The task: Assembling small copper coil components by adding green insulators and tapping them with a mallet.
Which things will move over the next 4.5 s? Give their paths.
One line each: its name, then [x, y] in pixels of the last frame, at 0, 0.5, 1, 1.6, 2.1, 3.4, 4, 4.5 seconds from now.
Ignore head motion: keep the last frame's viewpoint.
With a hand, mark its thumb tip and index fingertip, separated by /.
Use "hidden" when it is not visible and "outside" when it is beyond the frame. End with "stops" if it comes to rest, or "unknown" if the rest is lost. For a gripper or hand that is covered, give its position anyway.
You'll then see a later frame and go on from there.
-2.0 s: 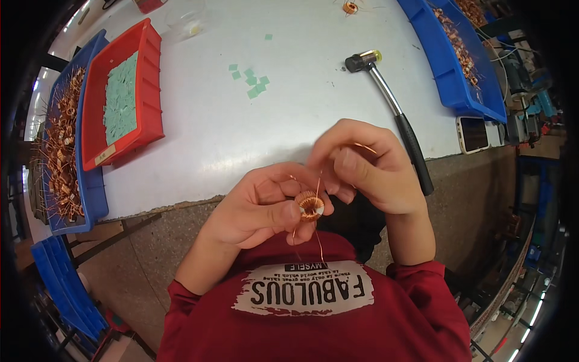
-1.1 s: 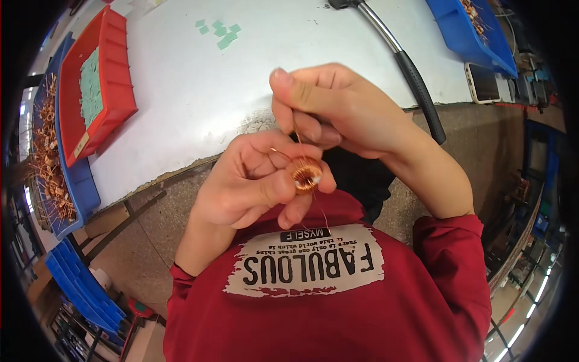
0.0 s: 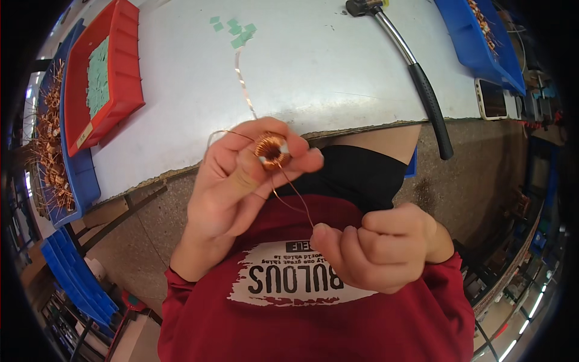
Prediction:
copper wire coil: [272, 150] [276, 137] [340, 197] [326, 185] [253, 115] [309, 144] [300, 166] [241, 154]
left hand: [250, 156]/[283, 118] [290, 154]/[286, 102] [336, 202]/[323, 131] [325, 193]/[315, 136] [263, 127]/[278, 81] [308, 147]/[302, 90] [301, 172]/[310, 174] [241, 153]/[268, 158]
right hand: [324, 228]/[327, 237] [388, 145]/[366, 146] [298, 186]/[323, 206] [349, 107]/[347, 147] [326, 110]/[309, 110] [332, 123]/[322, 114] [355, 79]/[344, 114] [262, 20]/[262, 17]

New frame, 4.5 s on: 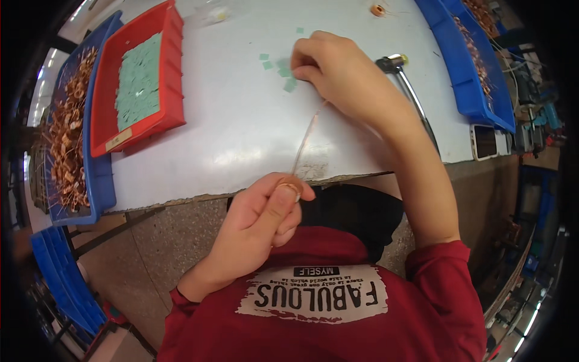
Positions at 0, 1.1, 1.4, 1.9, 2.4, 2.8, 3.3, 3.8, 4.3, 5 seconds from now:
copper wire coil: [289, 189] [292, 177] [303, 179] [323, 186] [321, 181] [320, 180] [331, 180] [323, 183] [320, 181] [335, 172]
mallet with black handle: [414, 101] [414, 101] [414, 101] [414, 101] [414, 101] [414, 101] [414, 101] [414, 101] [486, 123] [439, 185]
small green insulator square: [295, 74] [324, 156] [333, 186] [330, 191] [321, 189] [323, 187] [325, 186] [327, 184] [322, 182] [336, 174]
left hand: [291, 188]/[311, 195] [288, 182]/[308, 177] [303, 191]/[322, 179] [318, 195]/[336, 184] [314, 200]/[329, 187] [316, 213]/[324, 189] [321, 216]/[328, 191] [321, 199]/[339, 191] [315, 191]/[324, 189] [334, 184]/[345, 186]
right hand: [309, 69]/[309, 66] [348, 101]/[347, 89] [344, 188]/[343, 178] [337, 196]/[333, 187] [333, 194]/[324, 188] [340, 194]/[328, 193] [340, 190]/[329, 189] [398, 163]/[413, 129] [463, 140]/[456, 140] [427, 207]/[428, 208]

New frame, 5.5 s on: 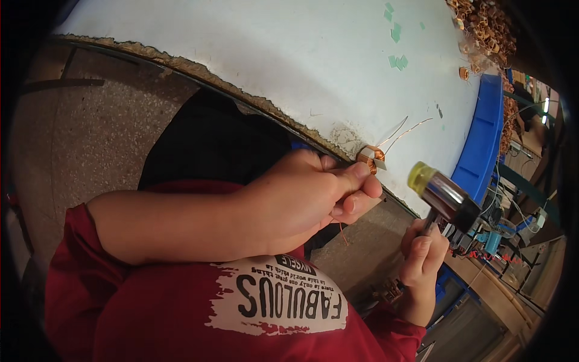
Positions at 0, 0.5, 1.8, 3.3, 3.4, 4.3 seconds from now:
mallet with black handle: [431, 222] [457, 253] [463, 232] [421, 194] [421, 196] [452, 220]
right hand: [424, 237]/[410, 240] [445, 251]/[417, 248] [415, 220]/[402, 235] [421, 212]/[402, 224] [415, 211]/[400, 223] [441, 230]/[416, 240]

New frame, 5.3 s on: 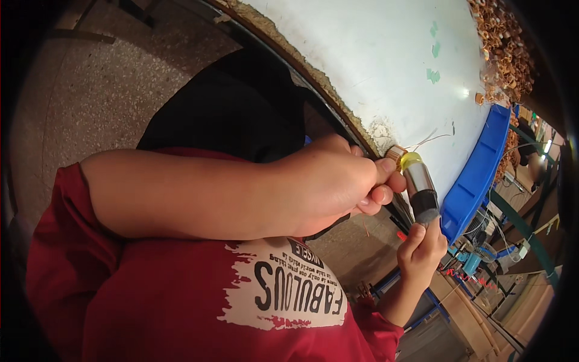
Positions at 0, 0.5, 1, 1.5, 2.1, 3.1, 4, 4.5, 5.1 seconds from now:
copper wire coil: [396, 157] [401, 185] [416, 185] [415, 189] hidden hidden hidden hidden hidden
copper wire coil: [479, 98] [479, 98] [479, 98] [479, 98] [479, 98] [478, 100] [429, 202] [387, 234] [422, 237]
mallet with black handle: [423, 208] [439, 176] [444, 178] stops
left hand: [390, 163]/[399, 185] [385, 193]/[387, 192] [402, 197]/[397, 183] [402, 191]/[396, 180] [416, 102]/[415, 91] [409, 126]/[412, 107] [409, 206]/[419, 187] [369, 243]/[384, 221] [398, 239]/[410, 217]
right hand: [422, 224]/[416, 225] [435, 187]/[432, 195] [413, 198]/[431, 177] [420, 196]/[434, 180] [499, 330]/[507, 321] [478, 107]/[479, 104] [426, 217]/[455, 194] [412, 232]/[418, 223] [434, 296]/[417, 288]

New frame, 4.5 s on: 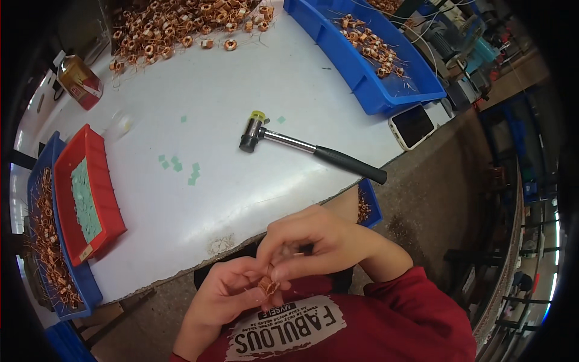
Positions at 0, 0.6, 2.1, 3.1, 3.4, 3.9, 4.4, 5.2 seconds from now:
copper wire coil: [268, 285] [263, 278] [251, 278] [269, 291] [268, 282] [260, 283] [206, 257] [198, 258]
left hand: [268, 298]/[273, 272] [258, 292]/[269, 260] [240, 290]/[248, 255] [279, 282]/[225, 226] [281, 285]/[234, 229] [276, 285]/[248, 240] [201, 261]/[195, 219] [170, 259]/[201, 227]
right hand: [276, 269]/[267, 264] [293, 315]/[286, 313] [283, 298]/[280, 293] [267, 284]/[282, 279] [272, 251]/[278, 252] [242, 234]/[246, 238] [242, 264]/[229, 256] [241, 258]/[237, 258]

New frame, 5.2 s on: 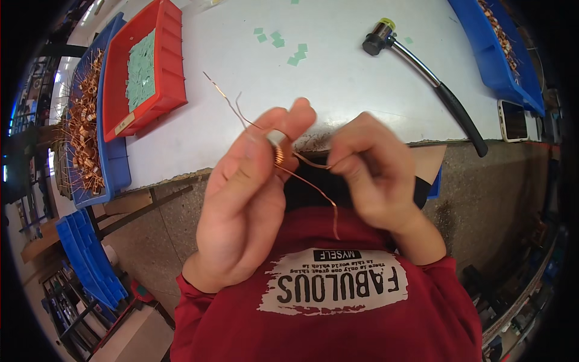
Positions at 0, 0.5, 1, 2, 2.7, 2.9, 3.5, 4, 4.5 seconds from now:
copper wire coil: [278, 147] [283, 147] [332, 164] [297, 176] [296, 164] [304, 164] [322, 170] stops
small green insulator square: [302, 47] [302, 47] [302, 47] [302, 47] [335, 101] [348, 128] [313, 178] [311, 178] [318, 179]
left hand: [241, 135]/[296, 108] [276, 150]/[280, 110] [336, 169]/[311, 93] [304, 182]/[317, 182] [293, 174]/[318, 154] [300, 174]/[324, 157] [312, 190]/[333, 172] [309, 194]/[330, 173] [312, 196]/[322, 168]
right hand: [328, 166]/[327, 163] [338, 176]/[335, 175] [362, 148]/[354, 143] [317, 41]/[311, 35] [341, 44]/[325, 33] [366, 123]/[360, 116] [330, 193]/[320, 181] [327, 193]/[315, 175] [339, 183]/[324, 181]

